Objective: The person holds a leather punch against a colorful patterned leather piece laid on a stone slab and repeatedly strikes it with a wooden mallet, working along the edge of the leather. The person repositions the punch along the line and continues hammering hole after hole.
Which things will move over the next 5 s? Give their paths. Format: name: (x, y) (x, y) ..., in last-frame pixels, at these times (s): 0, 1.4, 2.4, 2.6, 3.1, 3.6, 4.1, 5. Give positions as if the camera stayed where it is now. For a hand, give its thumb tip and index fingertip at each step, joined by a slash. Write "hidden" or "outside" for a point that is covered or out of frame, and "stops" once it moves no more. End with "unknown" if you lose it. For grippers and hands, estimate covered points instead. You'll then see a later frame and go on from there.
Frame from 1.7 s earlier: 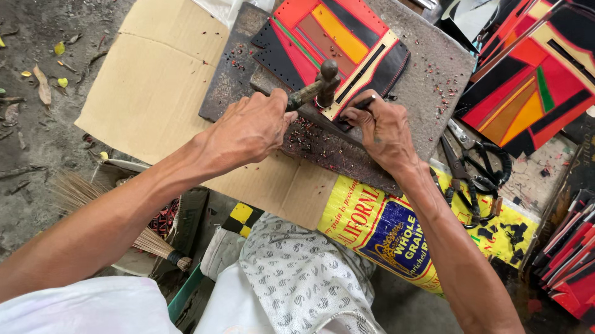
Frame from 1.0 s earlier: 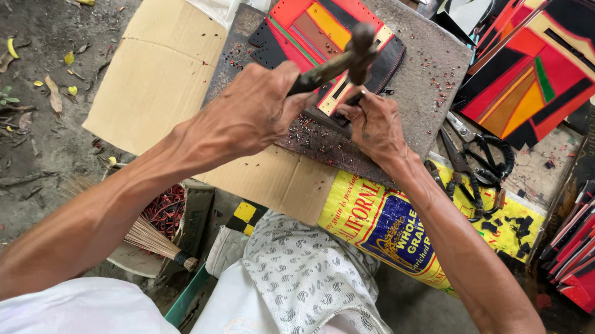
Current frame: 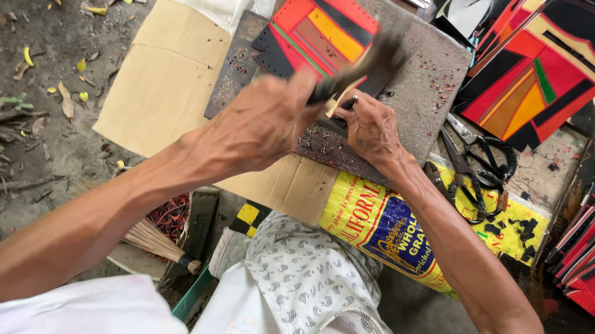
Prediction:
ball-peen hammer with wooden handle: (339, 82) (311, 104) (335, 95) (360, 58) (335, 96) (329, 93) (313, 87) (267, 16)
slim dark metal leather punch: (348, 105) (362, 109) (354, 111) (355, 111) (354, 111) (352, 110) (352, 107) (388, 117)
red, black and orange patchwork leather piece: (323, 43) (323, 43) (323, 43) (323, 43) (323, 43) (323, 43) (323, 43) (326, 54)
left hand: (329, 108)/(308, 88) (297, 128)/(277, 121) (328, 114)/(303, 103) (337, 100)/(315, 92) (319, 120)/(296, 110) (320, 111)/(297, 106) (302, 108)/(277, 105) (275, 30)/(261, 22)
right hand: (339, 107)/(340, 105) (353, 111)/(358, 112) (346, 114)/(350, 111) (347, 115)/(353, 112) (346, 115)/(350, 111) (341, 114)/(356, 118) (346, 113)/(351, 110) (384, 111)/(378, 111)

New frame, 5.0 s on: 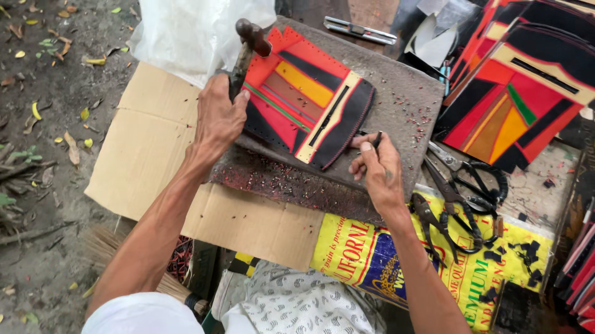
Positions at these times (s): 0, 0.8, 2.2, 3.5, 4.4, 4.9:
ball-peen hammer with wooden handle: (240, 71) (287, 105) (328, 130) (243, 106) (245, 96) (208, 106)
slim dark metal leather punch: (372, 148) outside outside (413, 143) (295, 118) (290, 118)
red, black and orange patchwork leather piece: (299, 100) (563, 198) (549, 224) stops
red, black and orange patchwork leather piece: (511, 105) (511, 105) (512, 93) (332, 111) (332, 103) (333, 106)
left hand: (249, 82)/(234, 76) (291, 125)/(296, 122) (338, 145)/(335, 144) (266, 124)/(252, 116) (266, 109)/(246, 107) (219, 120)/(194, 136)
right hand: (367, 143)/(361, 143) outside (569, 57)/outside (396, 136)/(395, 133) (283, 120)/(288, 122) (277, 123)/(284, 123)

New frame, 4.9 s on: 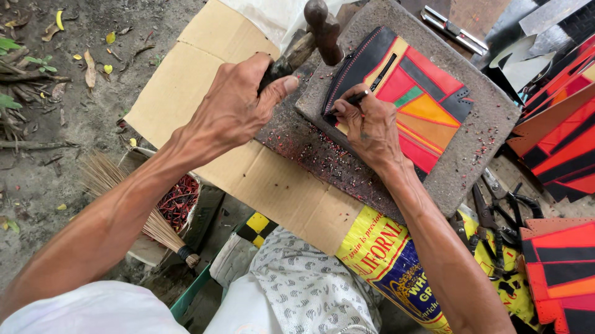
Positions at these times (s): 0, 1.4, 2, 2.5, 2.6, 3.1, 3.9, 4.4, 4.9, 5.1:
ball-peen hammer with wooden handle: (286, 64) (329, 65) (300, 87) (298, 86) (302, 86) (325, 97) (318, 95) (302, 105) (301, 94) (302, 90)
slim dark metal leather punch: (352, 100) (334, 101) (351, 98) (351, 99) (354, 98) (344, 109) (357, 102) (366, 98) (363, 111) (364, 110)
left hand: (295, 83)/(261, 91) (314, 93)/(291, 86) (294, 110)/(267, 104) (293, 109)/(265, 106) (296, 108)/(267, 105) (315, 115)/(291, 106) (311, 116)/(285, 112) (295, 122)/(273, 122) (297, 113)/(268, 115) (297, 112)/(266, 112)
right hand: (338, 102)/(344, 103) (323, 105)/(333, 100) (340, 100)/(344, 102) (347, 103)/(345, 105) (349, 101)/(346, 100) (334, 107)/(342, 110) (328, 111)/(338, 107) (358, 91)/(359, 98) (359, 110)/(355, 112) (359, 112)/(354, 112)

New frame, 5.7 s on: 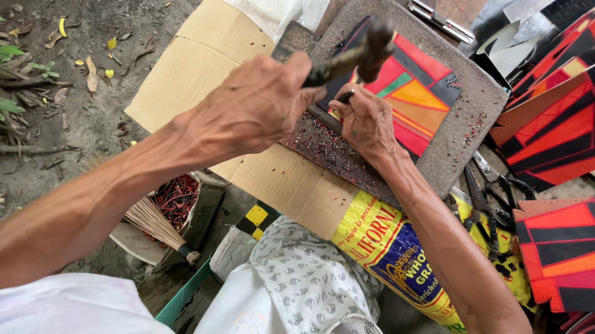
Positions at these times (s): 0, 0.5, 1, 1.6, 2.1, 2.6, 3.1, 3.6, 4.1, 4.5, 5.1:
ball-peen hammer with wooden handle: (330, 69) (301, 82) (310, 98) (306, 72) (342, 66) (342, 60) (322, 52) (301, 100) (301, 93) (304, 75) (347, 71)
slim dark metal leather punch: (345, 97) (340, 102) (386, 100) (363, 103) (352, 102) (350, 102) (349, 102) (357, 99) (369, 107) (368, 105) (357, 106)
left hand: (325, 87)/(297, 85) (295, 105)/(267, 101) (302, 110)/(280, 106) (303, 87)/(277, 91) (338, 93)/(315, 79) (350, 74)/(326, 66) (317, 81)/(289, 81) (298, 110)/(277, 111) (297, 109)/(272, 111) (299, 95)/(274, 94) (340, 89)/(313, 85)
right hand: (333, 100)/(342, 100) (332, 104)/(339, 92) (379, 93)/(378, 97) (352, 104)/(355, 106) (342, 105)/(347, 106) (341, 106)/(346, 105) (338, 107)/(346, 106) (348, 98)/(355, 101) (360, 106)/(362, 108) (362, 104)/(360, 108) (348, 108)/(352, 108)

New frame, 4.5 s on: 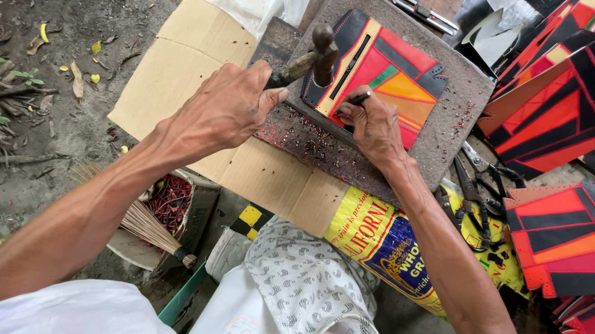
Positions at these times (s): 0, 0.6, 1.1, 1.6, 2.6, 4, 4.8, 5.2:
ball-peen hammer with wooden handle: (288, 72) (330, 67) (303, 83) (294, 99) (346, 80) (323, 82) (356, 23) (299, 81)
slim dark metal leather punch: (356, 100) (344, 102) (342, 101) (362, 104) (357, 103) (362, 104) (354, 107) (365, 100)
left hand: (284, 93)/(259, 93) (323, 85)/(297, 82) (298, 105)/(267, 101) (288, 115)/(267, 113) (337, 100)/(313, 85) (314, 104)/(289, 100) (374, 53)/(355, 45) (295, 100)/(276, 105)
right hand: (350, 100)/(348, 104) (336, 104)/(340, 104) (336, 107)/(340, 103) (355, 102)/(356, 103) (346, 104)/(348, 109) (352, 105)/(354, 108) (343, 111)/(351, 113) (359, 102)/(360, 102)

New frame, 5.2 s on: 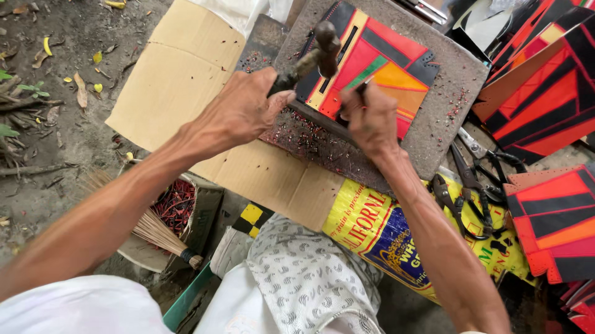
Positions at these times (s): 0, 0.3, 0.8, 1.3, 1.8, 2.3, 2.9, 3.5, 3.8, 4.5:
ball-peen hammer with wooden handle: (289, 77) (279, 58) (270, 58) (282, 53) (283, 49) (309, 81) (303, 78) (307, 69) (303, 55) (242, 57)
slim dark metal leather punch: (358, 93) (441, 105) (415, 93) (372, 96) (371, 69) (371, 66) (425, 40) (335, 96) (326, 88) (326, 82)
red, black and orange patchwork leather piece: (370, 71) (363, 75) (336, 64) (339, 61) (338, 61) (328, 55) (329, 64) (327, 57) (332, 59) (336, 57)
left hand: (286, 96)/(268, 102) (290, 74)/(278, 69) (295, 77)/(270, 46) (288, 78)/(272, 61) (283, 77)/(266, 60) (304, 115)/(296, 87) (302, 116)/(285, 85) (303, 106)/(291, 76) (308, 88)/(291, 66) (262, 77)/(229, 81)
right hand: (352, 95)/(353, 95) (440, 87)/(431, 95) (408, 79)/(404, 91) (365, 85)/(365, 92) (368, 50)/(365, 63) (372, 44)/(366, 59) (419, 15)/(416, 32) (330, 91)/(330, 95) (317, 88)/(321, 89) (317, 80)/(320, 82)

